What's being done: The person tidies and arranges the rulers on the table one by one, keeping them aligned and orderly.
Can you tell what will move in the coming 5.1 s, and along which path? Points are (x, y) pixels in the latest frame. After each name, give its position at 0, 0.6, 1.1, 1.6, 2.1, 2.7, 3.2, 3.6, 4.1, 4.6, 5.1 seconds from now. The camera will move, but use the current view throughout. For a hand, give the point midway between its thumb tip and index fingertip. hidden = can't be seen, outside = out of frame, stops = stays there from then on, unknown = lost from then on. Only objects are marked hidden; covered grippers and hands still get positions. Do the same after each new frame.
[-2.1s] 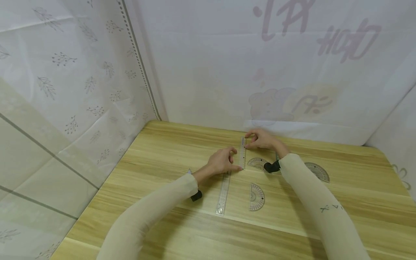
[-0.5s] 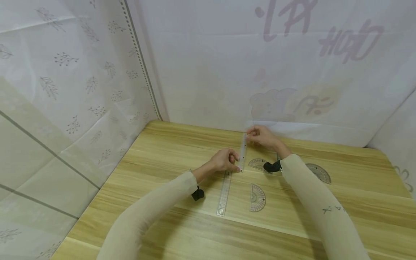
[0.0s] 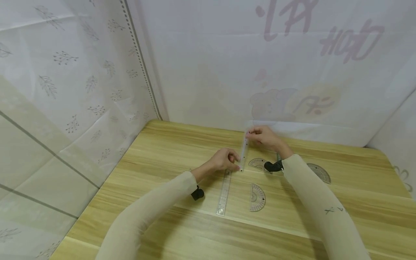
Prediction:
clear straight ruler with black dots: (244, 151) (245, 149) (245, 155) (245, 159) (245, 161) (245, 167) (243, 171) (242, 176) (240, 181) (239, 183) (237, 186)
left hand: (234, 166) (234, 166) (232, 172) (233, 178) (234, 182) (234, 189) (232, 194) (231, 198) (230, 203) (228, 205) (226, 208)
right hand: (242, 137) (246, 131) (248, 137) (249, 140) (248, 142) (246, 147) (244, 151) (244, 156) (241, 160) (240, 162) (239, 165)

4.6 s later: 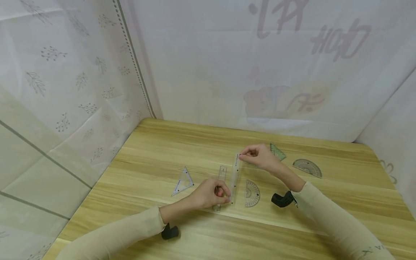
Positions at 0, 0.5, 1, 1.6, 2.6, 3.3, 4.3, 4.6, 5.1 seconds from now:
clear straight ruler with black dots: (235, 178) (233, 181) (231, 184) (232, 186) stops
left hand: (224, 201) (222, 204) (220, 205) (219, 206) (219, 206) (220, 203) (221, 179) (223, 177) (224, 174)
right hand: (235, 158) (234, 161) (233, 164) (232, 167) (230, 169) (230, 168) (240, 166) (244, 166) (248, 167)

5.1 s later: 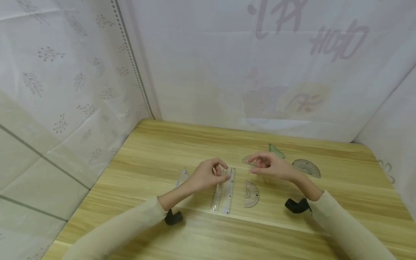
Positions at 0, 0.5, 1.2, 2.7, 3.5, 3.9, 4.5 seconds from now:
left hand: (223, 174) (226, 171) (232, 167) (239, 160) stops
right hand: (247, 167) (252, 167) (255, 167) (259, 165) stops

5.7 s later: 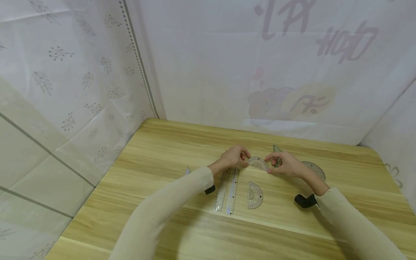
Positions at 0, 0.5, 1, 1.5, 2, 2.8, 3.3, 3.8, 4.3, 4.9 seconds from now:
small clear protractor: (257, 163) (259, 164) (259, 164) (258, 164) (258, 164) (258, 162) (259, 161) (258, 162) (260, 166) (266, 170)
left hand: (244, 162) (244, 163) (244, 163) (244, 163) (244, 162) (244, 163) (245, 161) (245, 163) (247, 166) (253, 170)
right hand: (262, 167) (262, 168) (262, 168) (263, 168) (263, 168) (262, 168) (262, 166) (263, 169) (264, 173) (274, 178)

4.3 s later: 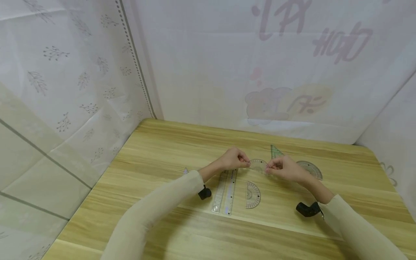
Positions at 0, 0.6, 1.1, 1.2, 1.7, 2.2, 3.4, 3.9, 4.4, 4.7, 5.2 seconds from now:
small clear protractor: (258, 166) (264, 171) (267, 175) (267, 176) (270, 179) (272, 182) (274, 186) (273, 186) (273, 190) (273, 192) (272, 196)
left hand: (245, 166) (250, 171) (254, 174) (254, 175) (257, 176) (258, 179) (261, 181) (260, 181) (260, 185) stops
right hand: (262, 173) (272, 178) (274, 183) (275, 184) (277, 187) (278, 190) (278, 195) (277, 195) (276, 199) (277, 197) (276, 204)

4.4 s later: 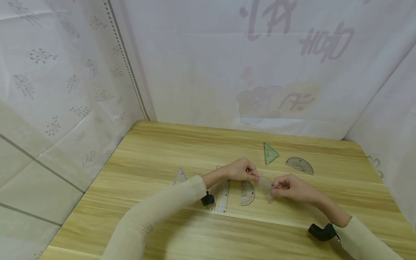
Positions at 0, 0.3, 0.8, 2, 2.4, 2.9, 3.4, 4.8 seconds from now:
small clear protractor: (266, 187) (266, 189) (265, 193) stops
left hand: (254, 182) (255, 182) (256, 183) (256, 185) (255, 183) (251, 176) (248, 171) (253, 162)
right hand: (270, 195) (270, 194) (270, 200) (267, 198) (268, 198) (269, 190) (270, 182) (270, 161)

